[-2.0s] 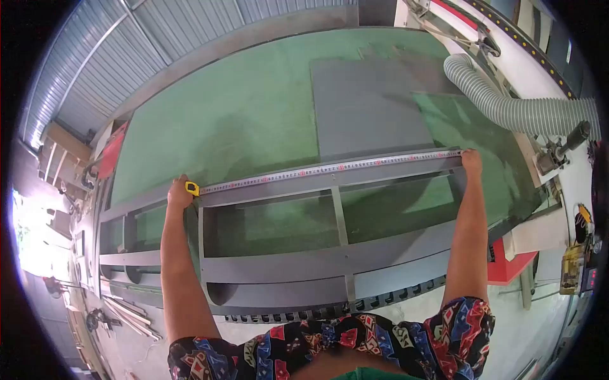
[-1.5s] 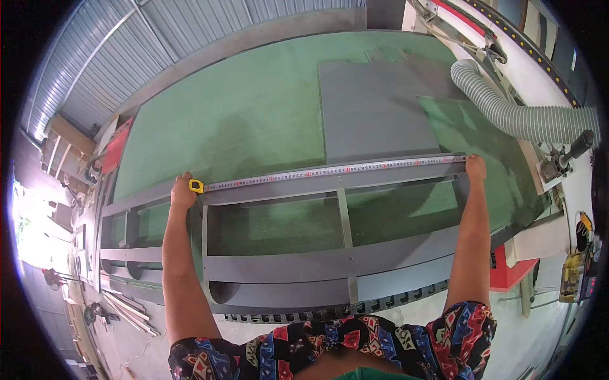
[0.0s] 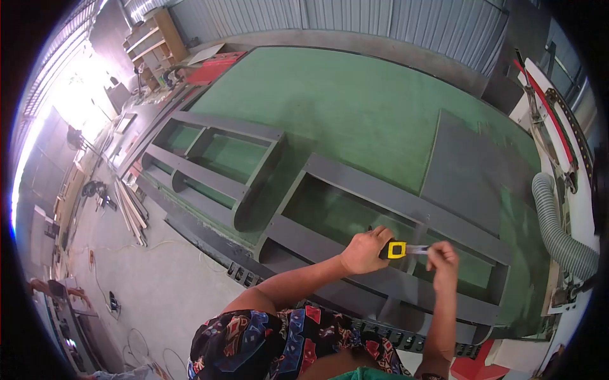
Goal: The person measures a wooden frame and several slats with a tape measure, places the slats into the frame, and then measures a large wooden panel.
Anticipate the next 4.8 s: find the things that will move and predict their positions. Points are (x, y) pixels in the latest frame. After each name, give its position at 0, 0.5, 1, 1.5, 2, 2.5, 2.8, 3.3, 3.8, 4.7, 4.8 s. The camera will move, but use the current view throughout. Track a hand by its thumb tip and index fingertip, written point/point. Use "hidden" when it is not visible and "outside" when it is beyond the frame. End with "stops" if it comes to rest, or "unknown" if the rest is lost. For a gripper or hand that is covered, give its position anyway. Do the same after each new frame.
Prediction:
yellow and black tape measure: (395, 250) (301, 269) (222, 291) (219, 299) (230, 320) (220, 340) (217, 340) (185, 310) (141, 276) (132, 255) (125, 247)
left hand: (386, 258)/(390, 236) (298, 281)/(296, 260) (226, 300)/(218, 283) (218, 308)/(215, 291) (227, 327)/(224, 311) (220, 347)/(214, 334) (217, 347)/(212, 334) (187, 320)/(182, 303) (143, 283)/(139, 273) (132, 260)/(131, 252) (126, 252)/(125, 244)
right hand: (430, 251)/(432, 251) (355, 260)/(357, 264) (296, 260)/(301, 236) (301, 255)/(303, 235) (301, 253)/(308, 234) unknown

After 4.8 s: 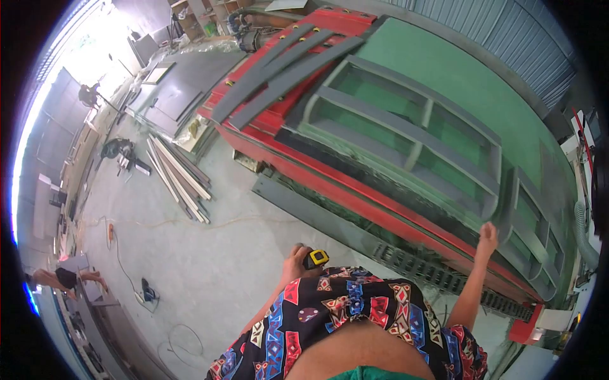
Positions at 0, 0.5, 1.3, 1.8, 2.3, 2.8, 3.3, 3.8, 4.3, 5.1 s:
yellow and black tape measure: (317, 258) (238, 190) (231, 122) (234, 114) (210, 118) (194, 129) (217, 96) (223, 98) stops
long gray wooden slat: (294, 77) (294, 77) (297, 74) (302, 75) (293, 91) (304, 79) (343, 128) (347, 143) (349, 141) (359, 145)
left hand: (320, 268)/(312, 253) (241, 199)/(236, 188) (229, 123)/(234, 119) (232, 117)/(236, 115) (208, 119)/(215, 117) (191, 130)/(199, 128) (214, 96)/(220, 94) (219, 103)/(227, 95) stops
right hand: (483, 227)/(486, 224) (339, 199)/(342, 203) (307, 155)/(309, 158) (277, 88)/(291, 92) (283, 75)/(285, 78) (275, 66)/(280, 65) (318, 101)/(321, 102) (326, 112)/(328, 114) (292, 124)/(293, 132) (230, 99)/(233, 104)

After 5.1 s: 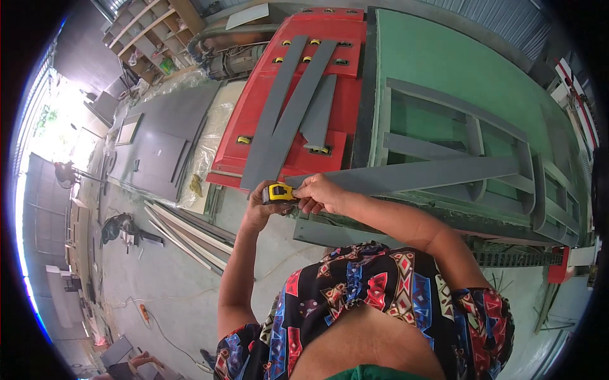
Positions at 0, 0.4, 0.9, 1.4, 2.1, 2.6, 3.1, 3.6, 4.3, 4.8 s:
yellow and black tape measure: (279, 194) (277, 194) (278, 193) (288, 191) (304, 193) (311, 184) (316, 182) (311, 183) (251, 194) (238, 195)
left hand: (285, 207)/(282, 186) (281, 209)/(281, 185) (280, 207)/(281, 186) (290, 204)/(288, 193) (275, 207)/(277, 186) (270, 201)/(269, 183) (271, 202)/(268, 185) (264, 207)/(266, 187) (245, 206)/(249, 187) (236, 204)/(236, 183)
right hand: (293, 192)/(298, 196) (292, 191)/(300, 194) (315, 171)/(327, 173) (425, 147)/(433, 146) (527, 146)/(529, 148) (527, 166)/(529, 171) (518, 165)/(521, 170) (516, 163)/(518, 167) (506, 164)/(510, 170) (503, 167)/(505, 170)

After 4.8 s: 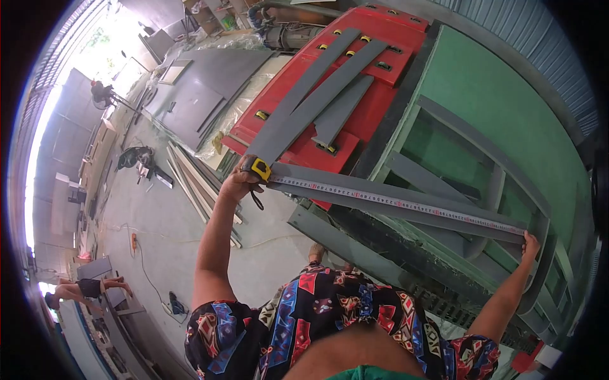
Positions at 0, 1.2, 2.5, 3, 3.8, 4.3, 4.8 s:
yellow and black tape measure: (258, 169) (283, 171) (319, 188) (334, 195) (315, 204) (323, 192) (360, 155)
long gray wooden slat: (407, 204) (407, 204) (407, 204) (407, 204) (434, 209) (435, 203) (448, 193)
left hand: (252, 179)/(258, 157) (276, 181)/(281, 159) (311, 201)/(313, 177) (334, 210)/(333, 187) (310, 216)/(315, 191) (318, 201)/(317, 179) (357, 163)/(360, 144)
right hand: (526, 230)/(526, 234) (530, 230)/(529, 232) (524, 212)/(523, 218) (385, 198)/(386, 199) (502, 216)/(508, 215) (531, 230)/(543, 231) (539, 233)/(543, 239)

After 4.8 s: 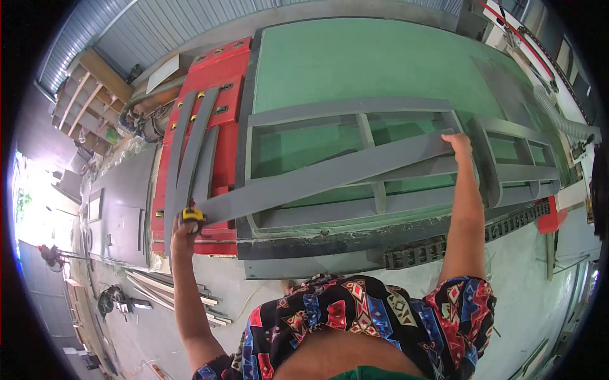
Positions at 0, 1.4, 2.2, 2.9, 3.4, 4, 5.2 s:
yellow and black tape measure: (192, 218) (226, 154) (228, 247) (172, 270) (170, 265) (166, 273) (189, 298)
long gray wooden slat: (329, 173) (356, 138) (356, 129) stops
long gray wooden slat: (189, 161) (189, 161) (189, 161) (189, 161) (194, 174) (201, 179) (287, 151)
left hand: (191, 226)/(190, 209) (225, 157)/(214, 152) (222, 251)/(228, 239) (169, 274)/(171, 265) (166, 267)/(169, 260) (164, 278)/(166, 268) (183, 308)/(192, 282)
right hand: (442, 135)/(454, 135) (459, 130)/(476, 129) (317, 192)/(318, 198) (242, 257)/(246, 260) (215, 265)/(221, 267) (172, 205)/(175, 204) (224, 227)/(233, 207)

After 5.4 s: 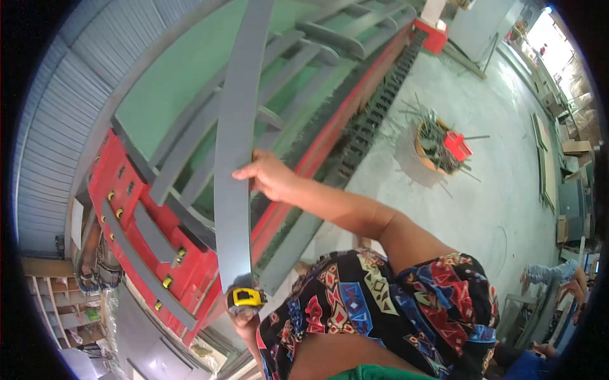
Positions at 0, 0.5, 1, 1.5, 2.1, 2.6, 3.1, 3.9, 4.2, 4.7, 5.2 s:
yellow and black tape measure: (245, 299) (369, 196) (370, 109) (352, 44) (353, 12) (349, 15) (340, 28) (336, 28) (334, 30) (336, 26) (352, 15)
long gray wooden slat: (235, 138) (379, 94) (389, 62) (366, 31) (356, 17) (350, 19) (345, 21) (343, 22) stops
left hand: (248, 313)/(238, 289) (373, 208)/(361, 185) (374, 117)/(368, 104) (356, 44)/(350, 41) (356, 11)/(349, 13) (355, 13)/(342, 15) (346, 29)/(328, 25) (342, 26)/(322, 27) (340, 28)/(319, 29) (342, 24)/(326, 25) (357, 12)/(343, 13)
right hand: (237, 173)/(233, 161) (409, 96)/(399, 90) (401, 59)/(397, 57) (379, 21)/(377, 21) (367, 6)/(365, 7) (359, 8)/(357, 9) (352, 10)/(349, 13) (350, 10)/(348, 14) (349, 11)/(347, 15) (348, 12)/(345, 16) (354, 10)/(352, 13)

